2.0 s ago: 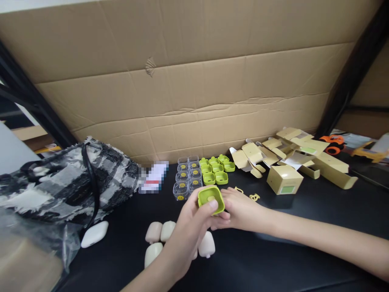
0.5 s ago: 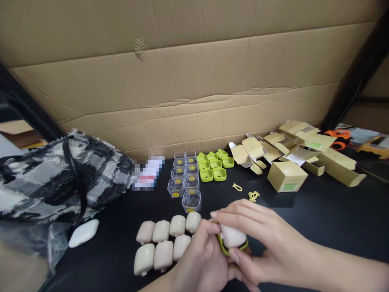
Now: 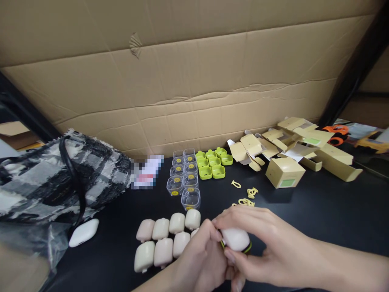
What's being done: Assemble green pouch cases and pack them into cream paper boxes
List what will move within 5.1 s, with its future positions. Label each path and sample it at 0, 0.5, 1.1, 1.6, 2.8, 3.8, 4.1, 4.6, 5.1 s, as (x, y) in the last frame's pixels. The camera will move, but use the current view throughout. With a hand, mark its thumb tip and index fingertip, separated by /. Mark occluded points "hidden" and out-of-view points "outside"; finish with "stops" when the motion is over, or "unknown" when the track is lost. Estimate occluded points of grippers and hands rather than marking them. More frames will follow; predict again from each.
green silicone cover with yellow loop: (236, 245) (236, 244) (225, 227) (258, 167) (241, 229) (235, 239) (223, 185) (223, 182) (223, 182)
pale pink pod: (235, 238) (235, 237) (224, 222) (252, 160) hidden hidden hidden hidden hidden
clear case with yellow sticker: (190, 199) (190, 199) (190, 199) (190, 199) (232, 243) (231, 248) (221, 195) (224, 191) (224, 191)
left hand: (223, 229)/(240, 247) (227, 232)/(237, 251) (233, 221)/(232, 214) (182, 198)/(186, 198) (233, 264)/(221, 205) (235, 260)/(226, 212) (222, 227)/(208, 189) (217, 220)/(210, 189) (216, 222)/(216, 195)
right hand: (232, 252)/(216, 239) (232, 253)/(218, 240) (238, 252)/(222, 208) (258, 163)/(249, 153) (247, 251)/(228, 217) (241, 263)/(217, 225) (224, 198)/(214, 178) (240, 143)/(240, 137) (245, 141)/(247, 135)

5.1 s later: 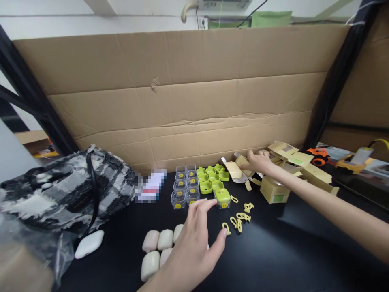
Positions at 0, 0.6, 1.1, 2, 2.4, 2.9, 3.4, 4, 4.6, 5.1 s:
green silicone cover with yellow loop: (222, 195) hidden hidden hidden hidden hidden (222, 195) (223, 195) (243, 228) (243, 243)
clear case with yellow sticker: (224, 204) hidden hidden hidden hidden hidden (223, 202) (223, 203) (232, 233) (243, 251)
cream paper box: (245, 163) (231, 188) (214, 194) (219, 202) (219, 202) (225, 212) (253, 251) (249, 249) (247, 246) (247, 255)
left hand: (218, 229)/(217, 204) (224, 199)/(213, 188) (209, 202)/(190, 183) (220, 211)/(220, 192) (222, 216)/(193, 186) (236, 246)/(216, 196) (243, 287)/(241, 237) (246, 280)/(232, 241) (245, 275)/(221, 238) (241, 264)/(227, 235)
right hand: (242, 159)/(243, 154) (228, 193)/(231, 178) (237, 239)/(228, 203) (240, 225)/(233, 223) (239, 229)/(232, 224) (248, 249)/(242, 243) (225, 191)/(223, 184) (225, 204)/(220, 191) (251, 249)/(242, 218) (252, 260)/(241, 240)

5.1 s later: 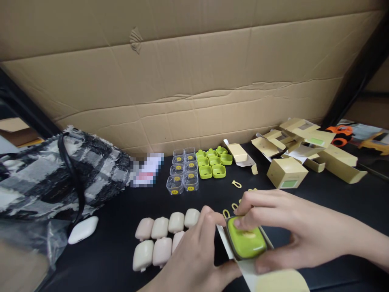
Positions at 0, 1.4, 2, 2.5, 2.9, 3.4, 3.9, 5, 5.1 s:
cream paper box: (250, 255) (244, 240) (243, 241) (243, 239) (264, 197) (272, 177) (277, 174) stops
green silicone cover: (219, 170) (219, 170) (219, 170) (219, 170) (219, 170) (219, 170) (219, 170) (219, 178) (219, 183)
left hand: (242, 261)/(227, 229) (239, 268)/(241, 237) (233, 264)/(235, 226) (230, 256)/(234, 229) (233, 255)/(228, 214) (216, 236)/(226, 227) (207, 218)/(214, 216) (213, 211)/(217, 194) (218, 202)/(204, 175)
right hand: (257, 261)/(244, 238) (253, 238)/(238, 228) (237, 223)/(225, 221) (254, 277)/(224, 210) (264, 224)/(245, 186) (272, 182)/(266, 167) (238, 173)/(239, 176) (226, 178)/(226, 182) (228, 181)/(229, 183)

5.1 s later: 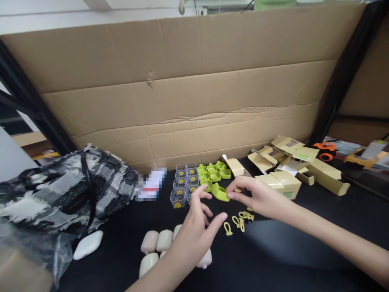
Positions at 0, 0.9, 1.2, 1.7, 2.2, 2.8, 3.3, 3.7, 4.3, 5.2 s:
green silicone cover: (220, 193) (227, 203) (227, 204) (228, 205) (231, 204) (229, 207) (233, 210) (231, 217) (241, 221) (248, 186)
yellow loop strap: hidden (232, 198) hidden hidden hidden hidden hidden (235, 217) (225, 218) hidden
left hand: (220, 211)/(207, 186) (230, 212)/(221, 195) (232, 216)/(225, 202) (234, 218)/(230, 204) (234, 217)/(229, 201) (231, 222)/(228, 208) (226, 216)/(227, 216) (223, 225)/(224, 221) (226, 224)/(233, 236) (213, 271)/(216, 240)
right hand: (228, 192)/(228, 195) (234, 202)/(231, 200) (231, 209)/(231, 213) (232, 210)/(230, 215) (234, 209)/(236, 215) (232, 209)/(233, 217) (233, 207)/(236, 214) (229, 242)/(223, 198) (242, 237)/(231, 206) (241, 199)/(239, 177)

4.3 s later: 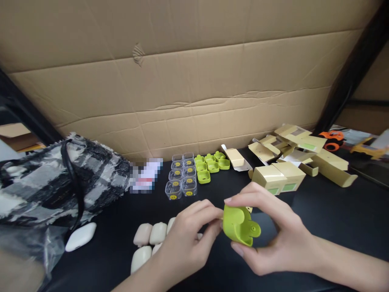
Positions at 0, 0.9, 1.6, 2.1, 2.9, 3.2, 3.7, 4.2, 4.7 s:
green silicone cover: (239, 225) (246, 180) (240, 189) (226, 216) (237, 230) (240, 236) (212, 225) (219, 233) (219, 233)
pale pink pod: hidden (198, 251) (211, 203) (208, 215) (218, 225) (224, 232) (212, 237) (216, 247) (217, 244)
left hand: (222, 222)/(230, 235) (207, 271)/(211, 237) (225, 220)/(215, 191) (214, 210)/(210, 206) (229, 235)/(219, 212) (218, 214)/(244, 226) (230, 243)/(222, 222) (228, 253)/(224, 241) (238, 252)/(227, 243)
right hand: (239, 236)/(228, 204) (239, 195)/(238, 170) (236, 204)/(232, 176) (228, 226)/(216, 200) (232, 235)/(215, 214) (228, 243)/(222, 220) (229, 242)/(219, 235) (237, 245)/(226, 246) (242, 245)/(228, 246)

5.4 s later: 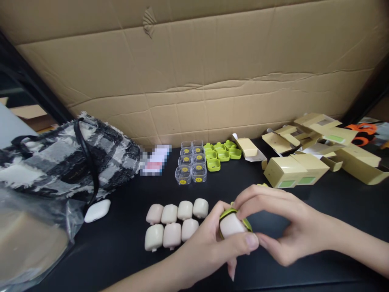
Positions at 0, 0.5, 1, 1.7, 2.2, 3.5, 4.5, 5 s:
green silicone cover: (234, 218) (276, 182) (266, 175) (262, 236) (252, 238) (230, 176) hidden hidden
yellow loop strap: hidden hidden (285, 175) (267, 228) (256, 232) (231, 174) hidden hidden
pale pink pod: (233, 226) (261, 181) (249, 179) hidden hidden hidden hidden hidden
clear case with yellow sticker: (199, 173) (199, 173) (204, 170) (244, 244) (245, 249) (231, 186) hidden hidden
cream paper box: (249, 148) (249, 148) (249, 148) (249, 148) (249, 148) (248, 147) (236, 165) (234, 180)
left hand: (259, 234)/(243, 222) (241, 212)/(231, 197) (203, 176)/(205, 180) (246, 263)/(237, 224) (248, 263)/(237, 218) (219, 212)/(211, 194) (239, 191)/(219, 170) (238, 201)/(212, 162)
right hand: (257, 234)/(238, 220) (254, 201)/(257, 173) (256, 192)/(247, 163) (275, 261)/(251, 227) (260, 268)/(243, 233) (239, 142)/(237, 135) (252, 171)/(240, 160) (251, 230)/(238, 219)

